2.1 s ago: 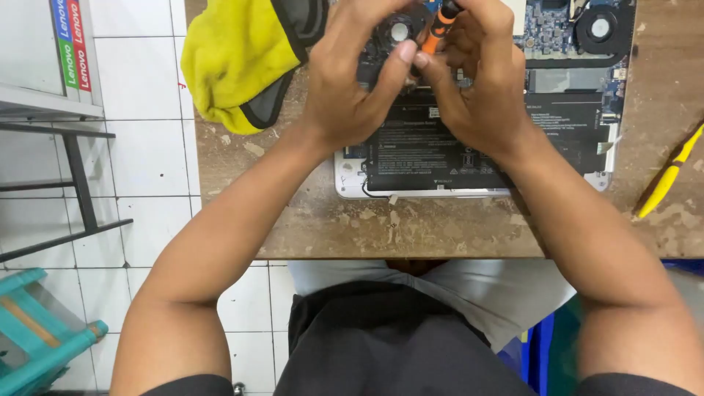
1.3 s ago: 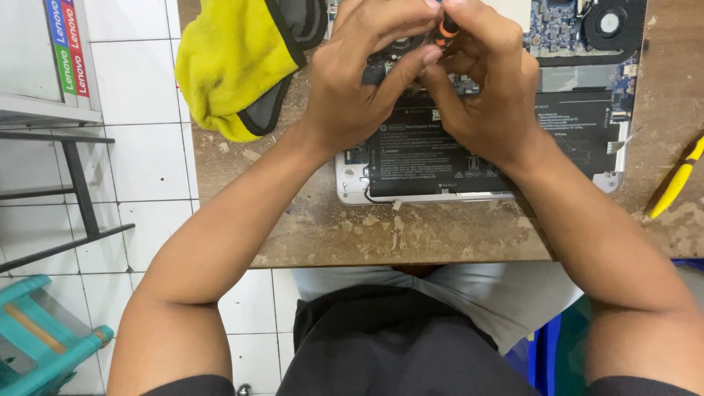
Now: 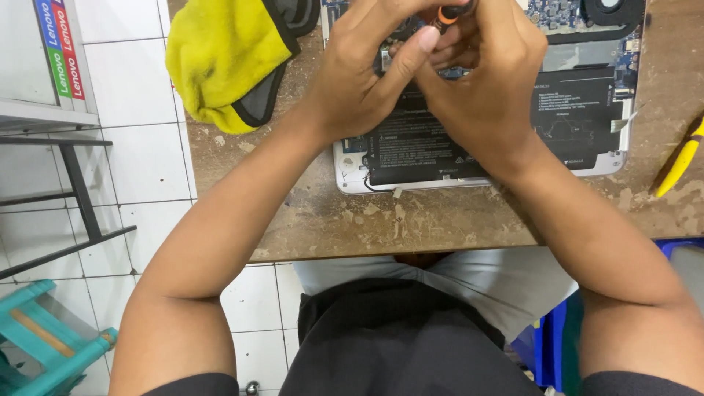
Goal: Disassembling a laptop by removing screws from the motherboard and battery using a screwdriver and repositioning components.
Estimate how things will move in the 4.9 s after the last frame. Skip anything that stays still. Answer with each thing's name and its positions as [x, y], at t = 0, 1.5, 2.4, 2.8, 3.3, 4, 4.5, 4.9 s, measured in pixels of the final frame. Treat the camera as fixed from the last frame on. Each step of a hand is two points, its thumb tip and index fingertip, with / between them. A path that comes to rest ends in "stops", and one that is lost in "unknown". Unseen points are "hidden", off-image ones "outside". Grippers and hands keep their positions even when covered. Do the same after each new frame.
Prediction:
orange and black screwdriver: [443, 19] [443, 35] [430, 34] [443, 24] outside [444, 2] outside outside
left hand: [429, 32]/outside [470, 44]/[454, 23] [454, 45]/[440, 16] [439, 29]/[447, 12] [434, 1]/outside [449, 8]/outside [446, 6]/outside outside
right hand: [410, 32]/[444, 22] [414, 42]/[419, 51] [409, 53]/[417, 45] [408, 51]/[420, 39] [410, 52]/[417, 6] [431, 45]/[403, 31] [429, 42]/[406, 36] [426, 43]/[397, 26]

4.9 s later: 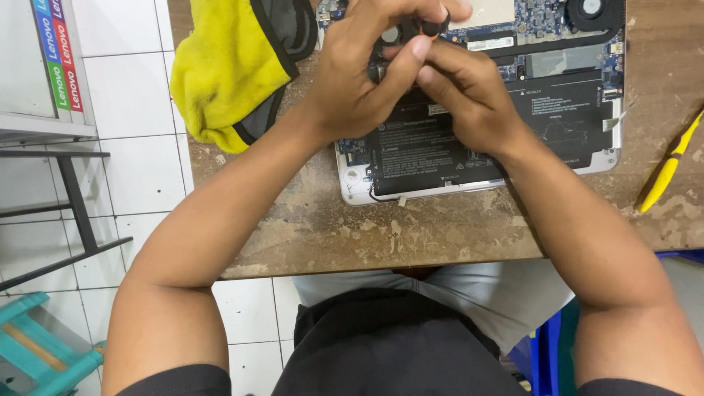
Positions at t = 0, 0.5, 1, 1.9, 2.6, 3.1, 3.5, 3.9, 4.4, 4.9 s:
orange and black screwdriver: [430, 32] [431, 31] [435, 35] [427, 51] [438, 43] [435, 46] [439, 36] [429, 38] [427, 46] [431, 45]
left hand: [423, 35]/[438, 18] [426, 37]/[440, 19] [421, 35]/[443, 22] [454, 66]/[439, 37] [448, 50]/[449, 28] [453, 58]/[445, 32] [434, 45]/[450, 23] [420, 44]/[443, 21] [426, 55]/[440, 34] [431, 57]/[445, 31]
right hand: [419, 71]/[392, 53] [421, 67]/[408, 71] [420, 72]/[394, 62] [417, 74]/[408, 63] [417, 82]/[415, 77] [415, 83]/[405, 67] [427, 68]/[397, 49] [421, 69]/[410, 69] [418, 75]/[408, 69] [420, 77]/[400, 66]

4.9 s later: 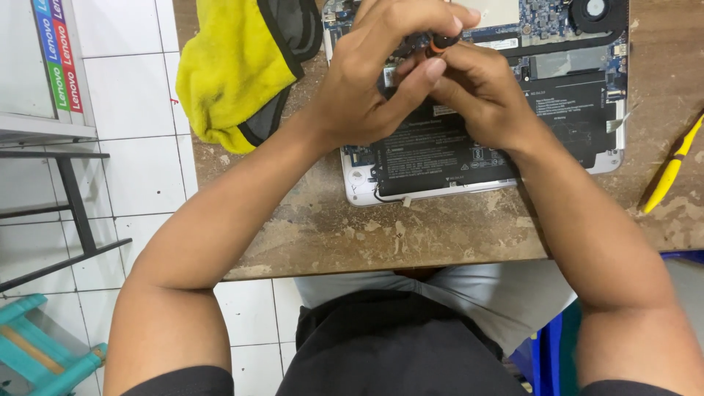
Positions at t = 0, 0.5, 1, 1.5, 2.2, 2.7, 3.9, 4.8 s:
left hand: [438, 59]/[452, 33] [433, 49]/[452, 33] [440, 50]/[456, 32] [447, 58]/[454, 37] [437, 64]/[445, 36] [433, 60]/[446, 42] [454, 63]/[448, 43] [455, 66]/[452, 42]
right hand: [425, 79]/[404, 68] [427, 76]/[406, 71] [431, 76]/[412, 73] [425, 83]/[414, 80] [424, 79]/[404, 71] [425, 76]/[403, 74] [411, 74]/[417, 56] [413, 75]/[419, 56]

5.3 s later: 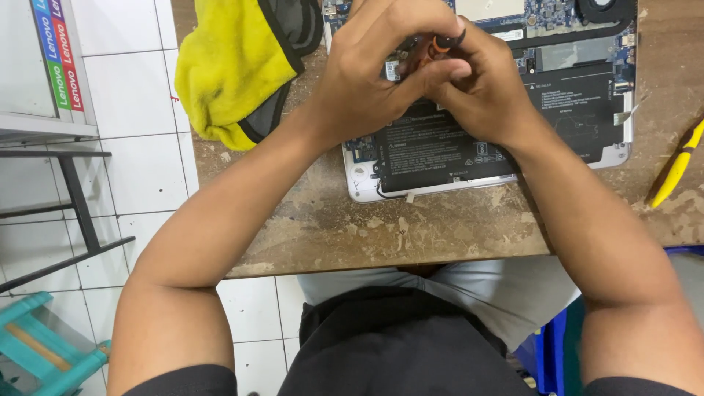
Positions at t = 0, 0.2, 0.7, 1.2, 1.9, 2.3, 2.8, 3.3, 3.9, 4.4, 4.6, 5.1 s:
orange and black screwdriver: [438, 48] [443, 34] [443, 33] [445, 30] [436, 46] [441, 36] [440, 38] [432, 46] [443, 39] [444, 37] [435, 43] [444, 42]
left hand: [463, 66]/[453, 33] [435, 38]/[462, 19] [438, 40]/[462, 17] [441, 40]/[461, 15] [461, 62]/[447, 31] [433, 41]/[455, 21] [437, 44]/[456, 24] [447, 61]/[447, 28] [438, 47]/[450, 28] [442, 45]/[454, 27] [458, 57]/[440, 32] [431, 49]/[453, 33]
right hand: [410, 69]/[415, 60] [432, 66]/[415, 69] [436, 59]/[427, 73] [432, 62]/[405, 48] [410, 83]/[415, 56] [424, 73]/[409, 63] [429, 62]/[407, 64] [438, 67]/[411, 68] [430, 68]/[405, 63] [432, 65]/[410, 65] [412, 82]/[414, 66] [411, 82]/[416, 58]

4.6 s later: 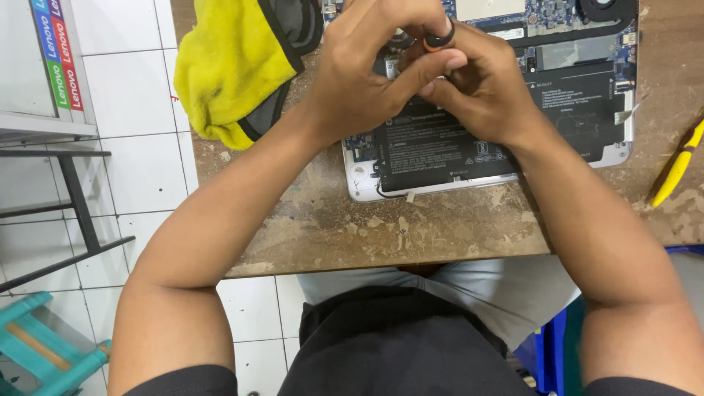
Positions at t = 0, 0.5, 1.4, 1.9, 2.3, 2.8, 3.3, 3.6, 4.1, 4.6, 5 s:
orange and black screwdriver: [436, 42] [445, 41] [447, 30] [440, 36] [434, 43] [433, 43] [434, 42] [446, 32] [446, 32] [445, 34] [448, 29]
left hand: [459, 56]/[440, 30] [431, 47]/[453, 32] [443, 41]/[461, 17] [430, 38]/[453, 21] [454, 63]/[450, 17] [452, 57]/[449, 19] [449, 66]/[453, 19] [443, 41]/[459, 17] [446, 39]/[459, 16] [454, 47]/[458, 21] [446, 39]/[459, 16]
right hand: [412, 81]/[414, 65] [411, 81]/[416, 56] [428, 66]/[399, 58] [429, 68]/[405, 51] [443, 71]/[415, 62] [442, 65]/[405, 63] [443, 68]/[416, 61] [417, 79]/[410, 53] [419, 78]/[411, 50] [422, 73]/[416, 40] [429, 66]/[406, 43]

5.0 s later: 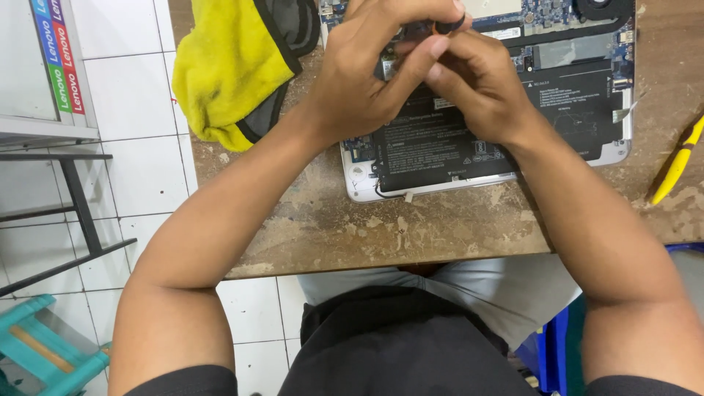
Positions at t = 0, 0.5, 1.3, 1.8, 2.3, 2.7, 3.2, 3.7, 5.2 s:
orange and black screwdriver: [443, 30] [441, 31] [437, 28] [437, 21] [436, 30] [428, 38] [427, 33] [432, 31] [434, 38]
left hand: [441, 40]/[454, 17] [440, 43]/[452, 19] [423, 35]/[448, 8] [429, 38]/[454, 2] [435, 44]/[448, 10] [452, 59]/[441, 19] [441, 55]/[440, 10] [425, 42]/[439, 14] [453, 56]/[443, 22]
right hand: [426, 66]/[403, 44] [423, 74]/[414, 71] [430, 61]/[415, 62] [429, 57]/[403, 49] [425, 61]/[411, 56] [414, 66]/[413, 58] [420, 67]/[407, 60] [427, 62]/[401, 50] [407, 78]/[413, 61]

